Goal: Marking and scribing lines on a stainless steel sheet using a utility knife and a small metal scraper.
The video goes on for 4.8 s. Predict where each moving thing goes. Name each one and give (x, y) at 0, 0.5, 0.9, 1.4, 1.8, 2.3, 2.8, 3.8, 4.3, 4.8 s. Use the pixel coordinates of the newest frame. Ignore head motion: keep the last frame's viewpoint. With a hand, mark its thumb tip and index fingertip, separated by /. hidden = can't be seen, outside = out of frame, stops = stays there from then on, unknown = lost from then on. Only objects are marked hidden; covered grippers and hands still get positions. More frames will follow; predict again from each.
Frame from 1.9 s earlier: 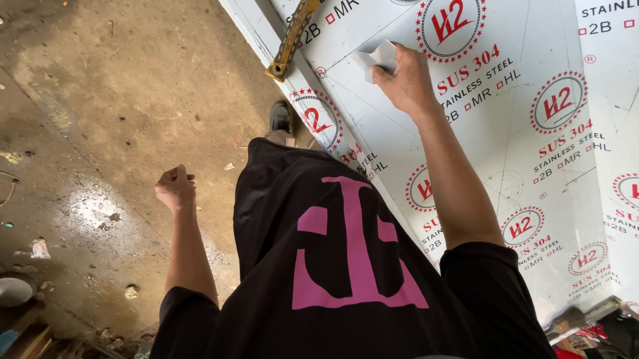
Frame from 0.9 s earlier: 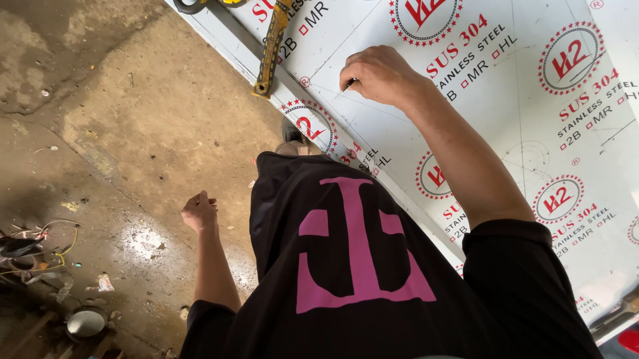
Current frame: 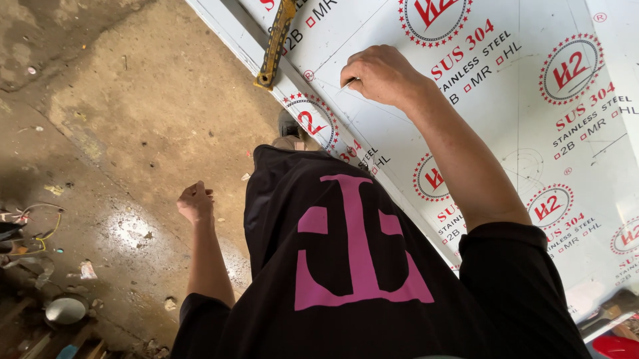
small grey metal scraper: (349, 83) (348, 84) (347, 85) (353, 64) (357, 60) (355, 58) (360, 55) (353, 58) (342, 79) (341, 81)
right hand: (351, 85)/(348, 85) (349, 86)/(348, 86) (348, 86)/(347, 86) (354, 77)/(360, 66) (357, 76)/(364, 66) (355, 74)/(362, 65) (357, 69)/(360, 57) (354, 71)/(360, 54) (347, 79)/(345, 75) (346, 80)/(348, 78)

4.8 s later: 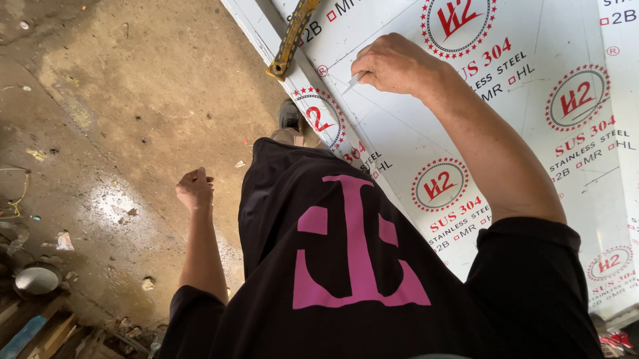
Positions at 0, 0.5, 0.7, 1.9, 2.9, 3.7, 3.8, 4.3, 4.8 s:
small grey metal scraper: (355, 80) (354, 81) (353, 82) (371, 57) (376, 58) (369, 60) (361, 69) (352, 79) (350, 84)
left hand: (202, 169)/(205, 172) (201, 171)/(203, 174) (201, 171)/(204, 174) (204, 167)/(206, 171) (206, 169)/(209, 172) (206, 168)/(210, 171) (206, 168)/(208, 172) (205, 172)/(207, 174) (281, 120)/(279, 117)
right hand: (361, 79)/(363, 77) (360, 80)/(360, 78) (360, 81)/(360, 78) (369, 74)/(385, 70) (371, 71)/(376, 58) (368, 73)/(380, 66) (366, 75)/(375, 67) (360, 78)/(357, 74) (358, 81)/(358, 79)

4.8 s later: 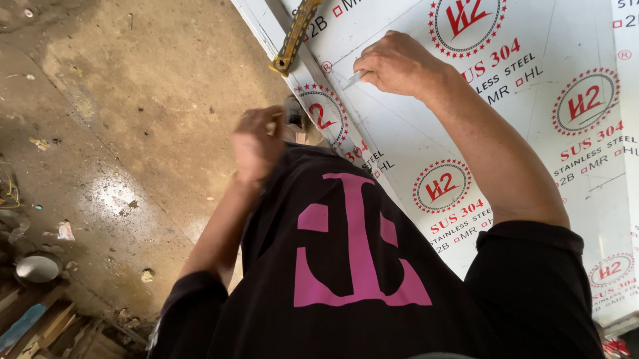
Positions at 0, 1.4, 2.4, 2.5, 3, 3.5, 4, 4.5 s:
small grey metal scraper: (354, 78) (354, 74) (369, 57) (374, 55) (375, 55) (362, 72) (356, 76) (356, 76)
left hand: (282, 113)/(280, 110) (341, 92)/(338, 91) (365, 106)/(358, 85) (371, 111)/(360, 80) (374, 111)/(363, 74) (337, 75)/(339, 72) (337, 89)/(339, 86) (345, 86)/(339, 88)
right hand: (362, 76)/(362, 73) (363, 77)/(368, 74) (367, 72)/(375, 59) (368, 70)/(377, 61) (371, 66)/(383, 63) (369, 74)/(373, 69) (367, 74)/(373, 73) (368, 69)/(375, 74)

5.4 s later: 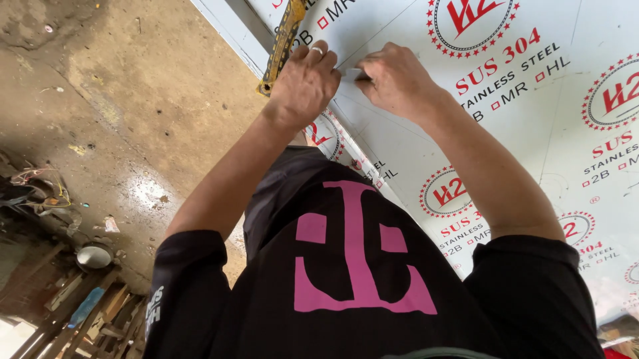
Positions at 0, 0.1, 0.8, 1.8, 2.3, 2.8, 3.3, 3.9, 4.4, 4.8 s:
small grey metal scraper: (353, 74) (355, 72) (364, 72) (348, 74) (369, 65) (369, 66) (418, 101) (465, 171) (465, 174) (458, 167)
left hand: (325, 83)/(326, 77) (324, 79)/(324, 73) (331, 55)/(325, 57) (326, 82)/(325, 84) (332, 58)/(332, 55) (337, 58)/(334, 54) (230, 50)/(218, 33) (248, 178)/(246, 177) (262, 181)/(255, 174) (266, 137)/(262, 132)
right hand: (360, 85)/(364, 79) (361, 84)/(363, 76) (359, 80)/(360, 70) (359, 83)/(362, 76) (361, 78)/(367, 72) (356, 81)/(363, 73) (400, 107)/(406, 94) (456, 169)/(463, 160) (458, 174)/(461, 169) (449, 169)/(453, 163)

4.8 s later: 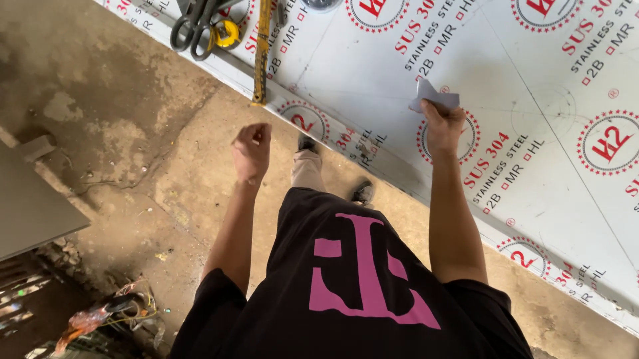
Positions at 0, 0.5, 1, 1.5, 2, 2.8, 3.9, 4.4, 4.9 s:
small grey metal scraper: (432, 98) (379, 82) (332, 64) (326, 57) (321, 58) (319, 60) (323, 60) (314, 65) (314, 66)
left hand: (267, 127)/(264, 127) (310, 13)/outside unknown
right hand: (426, 102)/(428, 98) (371, 84)/(376, 81) (328, 72)/(331, 65) (322, 67)/(327, 63) (317, 68)/(317, 61) (318, 68)/(320, 64) stops

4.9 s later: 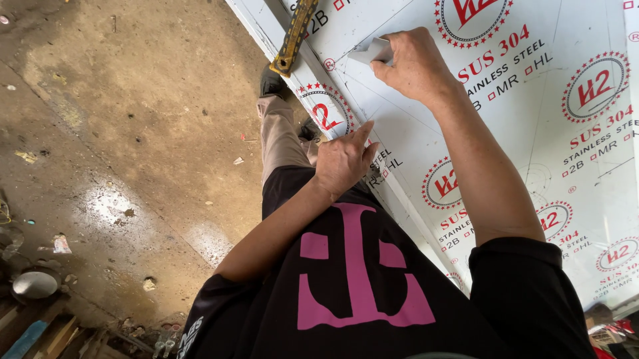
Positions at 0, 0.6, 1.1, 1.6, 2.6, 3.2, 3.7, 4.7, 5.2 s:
small grey metal scraper: (372, 52) (373, 51) (371, 52) (383, 48) (359, 80) (363, 74) (371, 56) (359, 72) (381, 52)
left hand: (377, 145)/(369, 122) (377, 145)/(369, 122) (377, 144)/(369, 122) (376, 145)/(370, 123) (366, 130)/(363, 118) (344, 91)/(344, 83) (348, 59)/(348, 51) (347, 83)/(343, 80) (356, 47)/(350, 41)
right hand: (375, 65)/(382, 47) (376, 65)/(378, 41) (375, 63)/(381, 46) (380, 61)/(391, 62) (377, 72)/(375, 74) (381, 70)/(379, 71) (379, 63)/(382, 61) (384, 68)/(380, 71) (383, 60)/(385, 54)

